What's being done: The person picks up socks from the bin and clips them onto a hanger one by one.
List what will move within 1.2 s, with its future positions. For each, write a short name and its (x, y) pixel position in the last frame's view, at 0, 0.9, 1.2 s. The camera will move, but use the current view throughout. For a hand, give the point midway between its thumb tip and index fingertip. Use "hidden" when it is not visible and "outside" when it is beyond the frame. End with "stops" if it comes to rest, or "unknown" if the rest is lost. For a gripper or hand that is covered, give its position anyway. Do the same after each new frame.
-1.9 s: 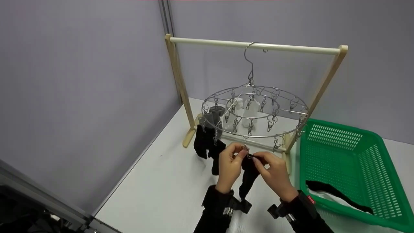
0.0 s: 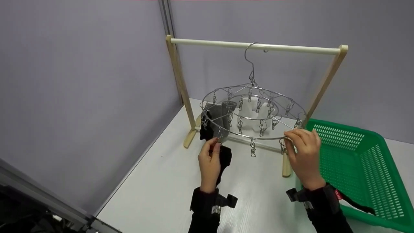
black sock: (223, 162) (215, 147) (215, 147)
left hand: (217, 141) (242, 147) (238, 150)
right hand: (284, 136) (271, 143) (276, 144)

